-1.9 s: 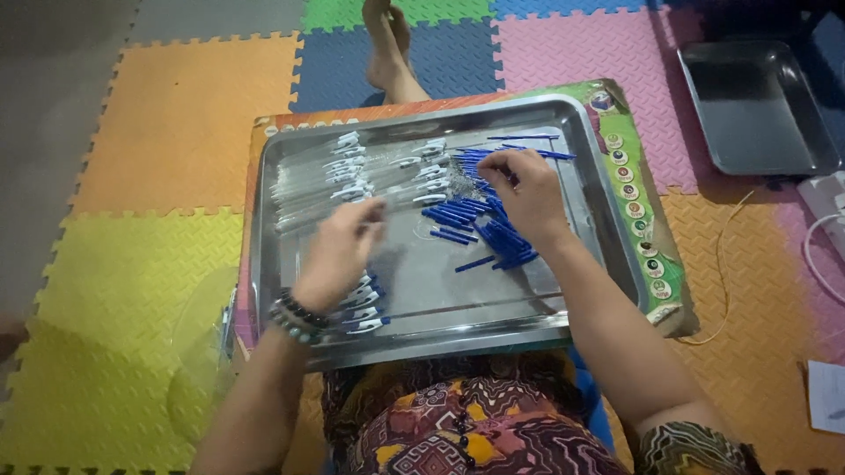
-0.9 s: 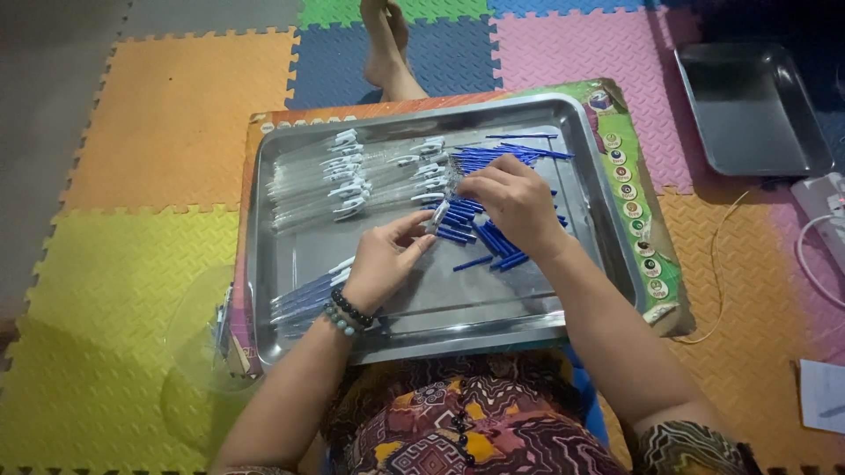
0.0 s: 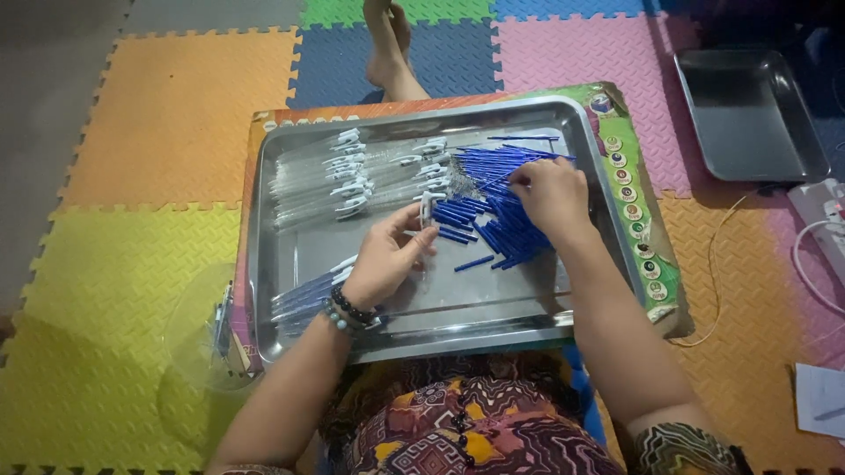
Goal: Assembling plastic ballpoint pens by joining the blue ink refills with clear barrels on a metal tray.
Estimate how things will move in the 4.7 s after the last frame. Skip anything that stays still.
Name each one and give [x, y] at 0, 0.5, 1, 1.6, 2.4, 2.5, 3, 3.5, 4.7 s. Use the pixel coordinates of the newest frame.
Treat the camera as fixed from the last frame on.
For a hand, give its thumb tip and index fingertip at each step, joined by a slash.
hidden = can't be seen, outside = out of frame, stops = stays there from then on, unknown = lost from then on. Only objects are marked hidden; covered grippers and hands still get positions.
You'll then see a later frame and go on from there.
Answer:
clear pen barrel with white clip: [425, 235] [429, 237] [437, 246] [436, 241] [422, 232] [423, 232] [431, 244] [439, 249] [442, 252]
thin blue ink refill: hidden [517, 177] [461, 188] [438, 234] hidden hidden hidden hidden hidden
short blue pen plunger: hidden hidden hidden hidden [449, 238] [449, 239] [462, 196] hidden [462, 202]
left hand: [436, 229]/[431, 203] [431, 238]/[431, 204] [441, 254]/[446, 217] [438, 247]/[444, 211] [425, 230]/[422, 197] [423, 229]/[420, 197] [434, 249]/[440, 216] [439, 256]/[445, 220] [444, 258]/[452, 221]
right hand: [518, 186]/[516, 183] [517, 174]/[511, 171] [483, 168]/[474, 167] [458, 196]/[442, 192] [457, 247]/[459, 231] [457, 246]/[460, 233] [470, 199]/[465, 194] [471, 191]/[471, 171] [471, 184]/[468, 180]

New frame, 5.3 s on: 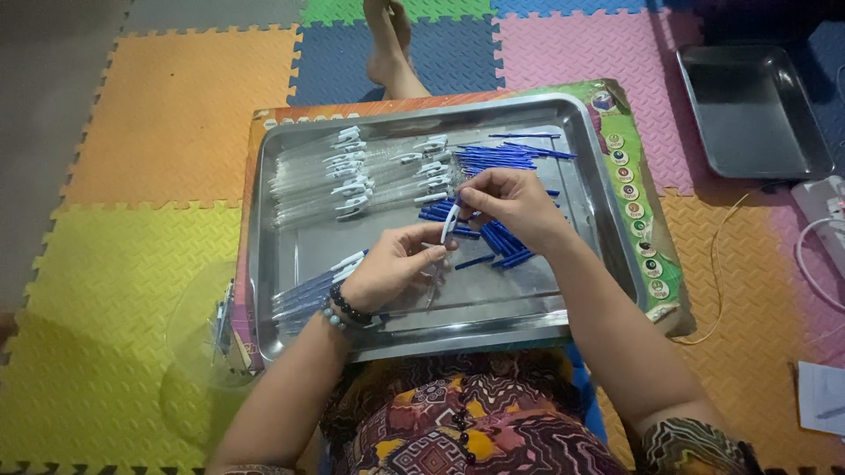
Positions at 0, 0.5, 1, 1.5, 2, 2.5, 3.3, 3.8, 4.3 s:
clear pen barrel with white clip: [441, 247] [442, 248] [442, 248] [330, 239] [327, 267] stops
clear pen barrel with white clip: hidden hidden hidden hidden hidden [320, 217] [439, 233] stops
short blue pen plunger: [457, 207] [456, 208] [456, 208] [367, 222] [363, 252] [363, 252] hidden hidden hidden
left hand: [442, 253]/[450, 228] [444, 254]/[453, 231] [441, 254]/[450, 230] [316, 254]/[344, 229] [316, 249]/[329, 234] [319, 226]/[324, 215] [442, 235]/[445, 203] stops
right hand: [467, 195]/[461, 194] [461, 204]/[462, 205] [461, 201]/[462, 204] [483, 186]/[480, 180] [494, 194]/[495, 191] [487, 183]/[479, 169] [460, 191]/[464, 175] [458, 191]/[463, 184] [528, 180]/[523, 173]

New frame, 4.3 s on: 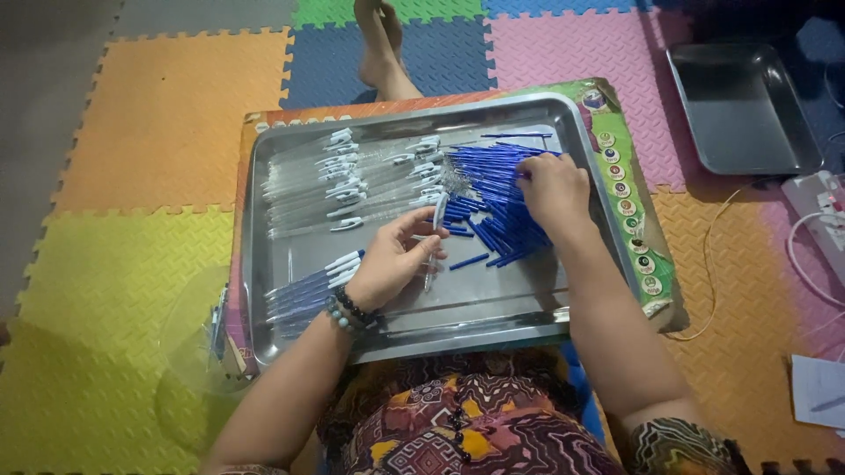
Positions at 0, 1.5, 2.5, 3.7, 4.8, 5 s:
clear pen barrel with white clip: [434, 237] [434, 237] [421, 233] [429, 240] [446, 252] [445, 250]
thin blue ink refill: [523, 178] [486, 168] hidden hidden hidden hidden
short blue pen plunger: hidden hidden [448, 235] [464, 199] [464, 201] [460, 206]
left hand: [438, 238]/[440, 208] [436, 244]/[440, 215] [421, 230]/[422, 202] [433, 245]/[440, 216] [446, 257]/[453, 229] [447, 255]/[453, 226]
right hand: [525, 181]/[521, 175] [506, 160]/[495, 159] [472, 241]/[475, 230] [473, 202]/[465, 194] [471, 184]/[466, 176] [466, 193]/[467, 187]

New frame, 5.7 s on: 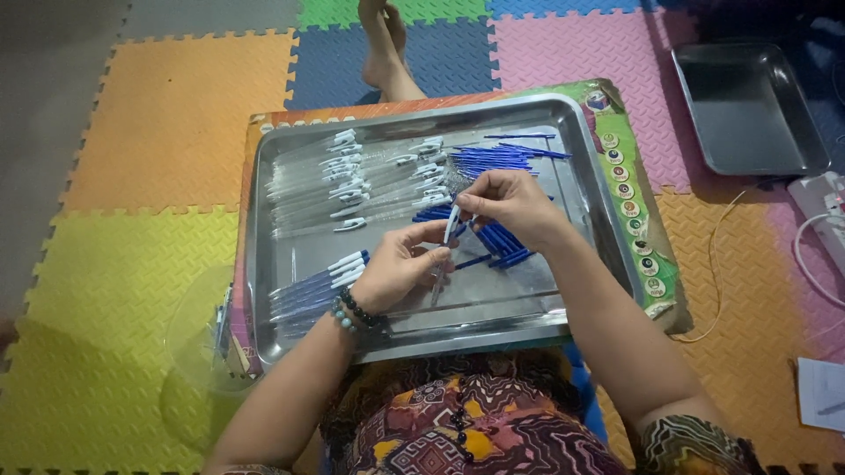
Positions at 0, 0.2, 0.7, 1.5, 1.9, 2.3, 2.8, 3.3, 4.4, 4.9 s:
clear pen barrel with white clip: [445, 245] [444, 245] [384, 225] [314, 260] [302, 277] stops
clear pen barrel with white clip: [319, 228] [319, 228] [319, 228] [319, 228] [319, 228] [334, 228] [319, 210] [295, 183] [542, 224] [539, 205]
short blue pen plunger: [458, 206] [458, 206] [421, 221] [368, 244] stops
left hand: [447, 251]/[452, 223] [447, 251]/[452, 223] [395, 233]/[402, 197] [326, 256]/[343, 254] [320, 244]/[340, 237] [343, 230]/[352, 224] [347, 224]/[357, 221] [314, 177]/[316, 161] [555, 218]/[561, 209] [543, 204]/[562, 170]
right hand: [461, 200]/[463, 203] [461, 202]/[463, 202] [501, 164]/[507, 157] [524, 191]/[518, 186] [524, 192]/[519, 189] [524, 192]/[520, 186] [520, 187]/[519, 184] [462, 185]/[445, 177] [587, 184]/[594, 176] [596, 179]/[600, 168]

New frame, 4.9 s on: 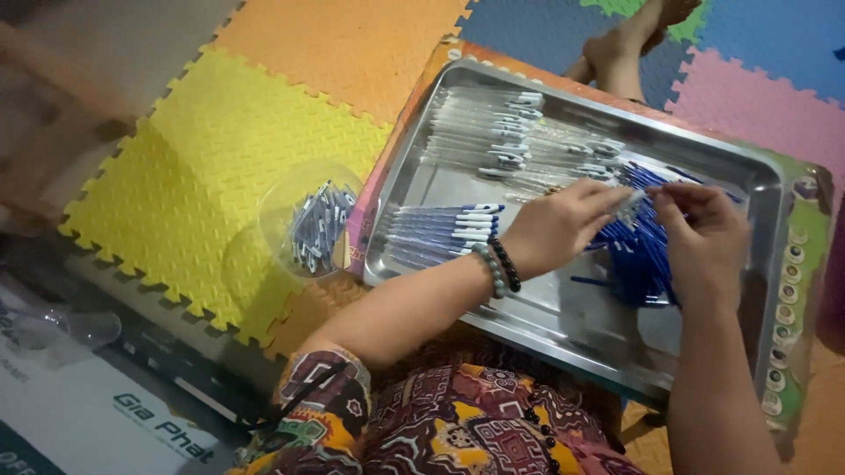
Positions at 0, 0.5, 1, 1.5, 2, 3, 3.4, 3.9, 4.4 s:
clear pen barrel with white clip: [609, 219] [511, 227] [486, 241] [487, 236] [486, 239] [478, 232] [474, 231] [474, 232] [478, 237]
thin blue ink refill: hidden hidden hidden hidden hidden hidden hidden [554, 204] [537, 187]
left hand: [602, 219]/[629, 188] [514, 226]/[524, 200] [492, 236]/[500, 210] [493, 235]/[504, 207] [491, 236]/[500, 211] [480, 218]/[486, 191] [474, 218]/[480, 192] [471, 218]/[478, 194] [479, 229]/[486, 194]
right hand: [662, 201]/[668, 191] [567, 183]/[578, 177] [519, 193]/[528, 187] [516, 198]/[518, 193] [516, 202]/[513, 196] [559, 206]/[559, 202] [556, 205]/[553, 202] [555, 208]/[554, 206] [547, 180]/[541, 176]

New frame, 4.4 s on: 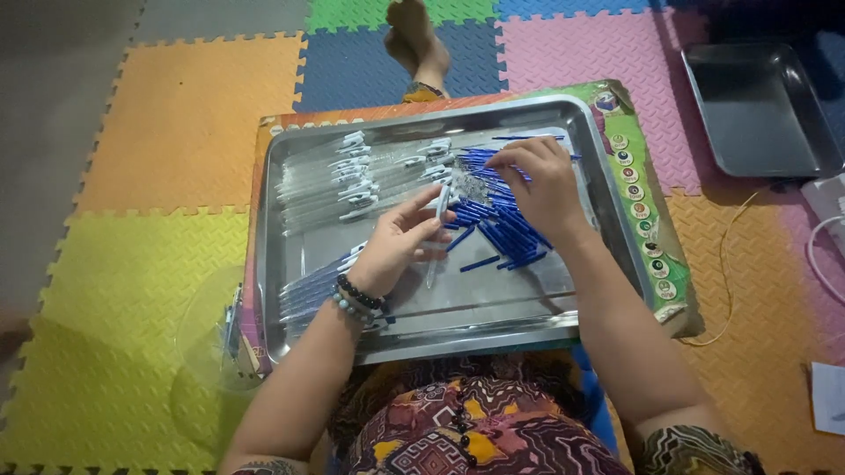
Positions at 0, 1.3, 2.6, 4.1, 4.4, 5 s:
clear pen barrel with white clip: [437, 228] [446, 235] [445, 245] [449, 246] [449, 245] [394, 223]
short blue pen plunger: hidden hidden [469, 196] [466, 200] [462, 203] [425, 188]
left hand: [437, 220]/[440, 186] [443, 226]/[443, 176] [447, 226]/[455, 194] [452, 232]/[460, 216] [449, 228]/[459, 213] [411, 217]/[415, 189]
right hand: [495, 164]/[488, 161] [522, 168]/[522, 155] [477, 193]/[473, 188] [474, 193]/[471, 188] [470, 197]/[464, 196] [490, 181]/[489, 175]

